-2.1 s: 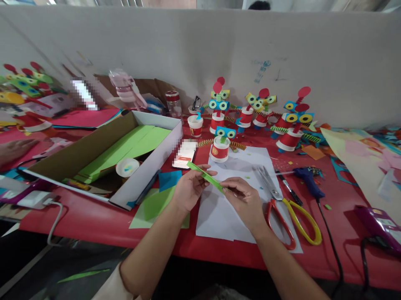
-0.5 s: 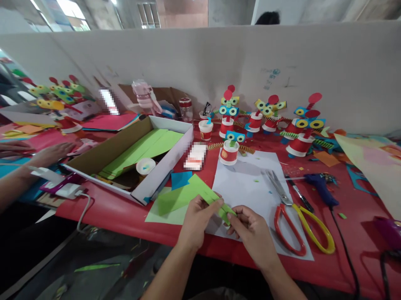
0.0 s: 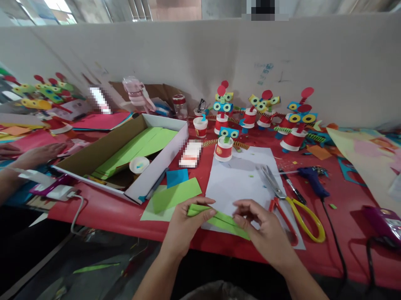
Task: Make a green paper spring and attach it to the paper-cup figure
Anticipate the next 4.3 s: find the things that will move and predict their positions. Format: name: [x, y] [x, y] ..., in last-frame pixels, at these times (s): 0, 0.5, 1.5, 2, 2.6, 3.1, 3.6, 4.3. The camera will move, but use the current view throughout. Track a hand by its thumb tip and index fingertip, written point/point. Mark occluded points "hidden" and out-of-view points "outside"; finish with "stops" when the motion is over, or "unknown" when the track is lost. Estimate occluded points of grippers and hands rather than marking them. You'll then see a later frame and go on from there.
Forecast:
green paper strip: [219, 221] [227, 220] [198, 186] [208, 187] [214, 199] [225, 207] [220, 215] [222, 223]
scissors with red and yellow handles: [283, 197] [286, 199] [296, 205] [272, 225] [248, 231] [240, 230] [249, 227] [247, 235]
left hand: [215, 210]/[211, 203] [216, 223]/[213, 230] [208, 200]/[202, 201] [209, 203]/[206, 198] [220, 215]/[212, 207] [238, 233]/[233, 229] [234, 231]/[233, 232] [212, 190]/[204, 200]
right hand: [235, 214]/[233, 208] [275, 210]/[268, 209] [304, 226]/[300, 204] [271, 247]/[268, 221] [244, 250]/[243, 224] [238, 248]/[237, 224] [231, 246]/[241, 223] [230, 254]/[240, 229]

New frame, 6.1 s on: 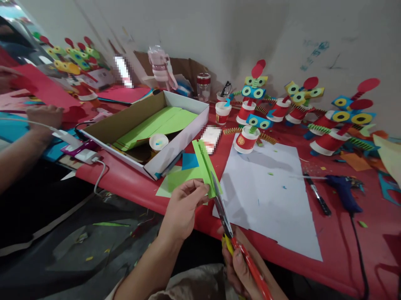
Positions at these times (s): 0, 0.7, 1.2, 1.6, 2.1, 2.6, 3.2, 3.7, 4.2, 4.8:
green paper strip: [206, 167] [207, 169] [208, 169] [208, 170] [212, 181] [212, 181] [217, 185] [217, 190] [218, 194] [219, 196]
scissors with red and yellow handles: [229, 232] [230, 233] [231, 233] [232, 234] [232, 233] [233, 232] [236, 231] [237, 232] [236, 231] [235, 229]
left hand: [212, 184]/[206, 191] [214, 185]/[205, 191] [213, 184]/[206, 186] [210, 173]/[202, 178] [215, 183]/[206, 189] [214, 184]/[206, 188] [216, 179]/[207, 183] [216, 183]/[206, 187] [214, 176]/[206, 183] [215, 178]/[205, 185]
right hand: [234, 243]/[218, 233] [230, 249]/[221, 233] [229, 249]/[218, 238] [233, 252]/[219, 236] [235, 245]/[219, 231] [230, 249]/[222, 234] [237, 245]/[223, 229] [233, 241]/[222, 230] unknown

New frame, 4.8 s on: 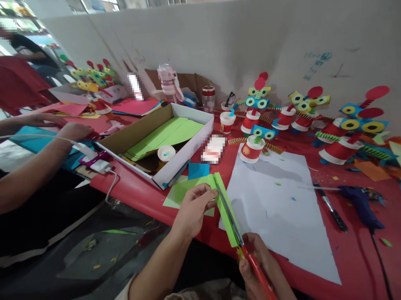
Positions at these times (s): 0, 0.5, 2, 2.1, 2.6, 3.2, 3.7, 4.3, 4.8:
green paper strip: [225, 209] [227, 212] [233, 220] [234, 220] [237, 228] [240, 218] [232, 214] [224, 206] [225, 207]
green paper strip: hidden hidden hidden hidden hidden [244, 198] [244, 198] [251, 203] [253, 197]
scissors with red and yellow handles: [241, 245] hidden hidden [249, 253] [250, 252] [262, 240] [301, 214] [308, 215] [308, 215]
left hand: [220, 191]/[210, 198] [220, 192]/[210, 201] [225, 192]/[215, 198] [225, 193]/[216, 196] [230, 198]/[221, 204] [233, 192]/[224, 198] [226, 196]/[216, 198] [215, 194]/[211, 193] [218, 196]/[214, 195]

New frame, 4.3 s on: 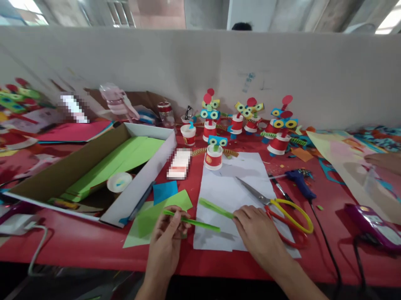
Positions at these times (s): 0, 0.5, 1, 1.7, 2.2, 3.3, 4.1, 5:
green paper strip: [192, 222] [193, 222] [194, 202] [203, 191] [217, 199] [215, 203] stops
green paper strip: [219, 209] [222, 201] [229, 184] stops
left hand: [180, 212]/[178, 212] [183, 213]/[180, 213] [189, 197]/[188, 195] [198, 189]/[198, 187] [208, 193]/[214, 198] [206, 197]/[211, 203] [202, 206]/[210, 205] [202, 212]/[208, 210]
right hand: [237, 217]/[234, 220] [234, 206]/[232, 210] [209, 206]/[205, 206] [215, 193]/[215, 199] [217, 195]/[216, 200] [223, 202]/[218, 202] [230, 209]/[220, 204] [224, 212]/[219, 211]

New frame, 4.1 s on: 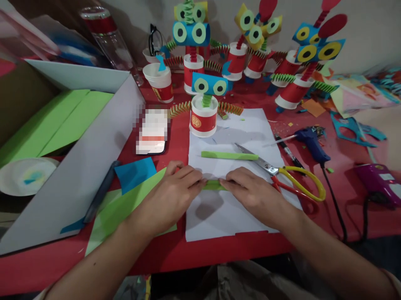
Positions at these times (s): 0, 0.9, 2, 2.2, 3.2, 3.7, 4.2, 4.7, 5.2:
green paper strip: [214, 184] [214, 186] [216, 182] [216, 183] [203, 184] [196, 184] [209, 183] stops
left hand: [195, 189]/[206, 186] [196, 197]/[204, 192] [206, 183]/[206, 186] [207, 183]/[205, 187] [205, 194]/[209, 191] [177, 186]/[182, 184] [196, 183]/[198, 183] [194, 181]/[194, 183] [191, 181]/[187, 185]
right hand: [233, 190]/[219, 184] [227, 195]/[218, 192] [226, 184]/[225, 189] [226, 184]/[227, 188] [219, 208]/[212, 185] [205, 223]/[204, 188] [216, 222]/[217, 188] [206, 222]/[210, 187] [206, 220]/[209, 188]

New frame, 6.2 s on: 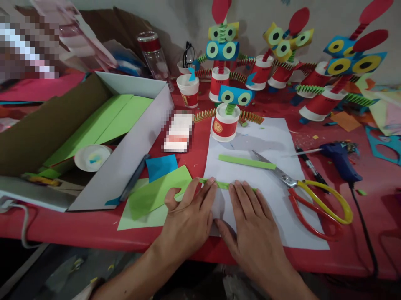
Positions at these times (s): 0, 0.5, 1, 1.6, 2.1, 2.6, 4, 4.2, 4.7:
green paper strip: [226, 186] [220, 184] [224, 187] [198, 174] [192, 172] [189, 175] [188, 170] [191, 171] [202, 180]
left hand: [209, 206]/[218, 183] [208, 198]/[199, 172] [207, 186]/[213, 187] [197, 169]/[192, 181] [205, 170]/[206, 172] [204, 179]/[203, 176] [204, 172]/[204, 172] [204, 172]/[200, 173] [200, 179]/[199, 174]
right hand: [220, 218]/[230, 187] [219, 219]/[230, 186] [231, 205]/[230, 185] [216, 181]/[219, 194] [216, 179]/[219, 179] [213, 184]/[214, 179] [212, 185]/[210, 190] [210, 187]/[209, 191] [213, 185]/[207, 182]

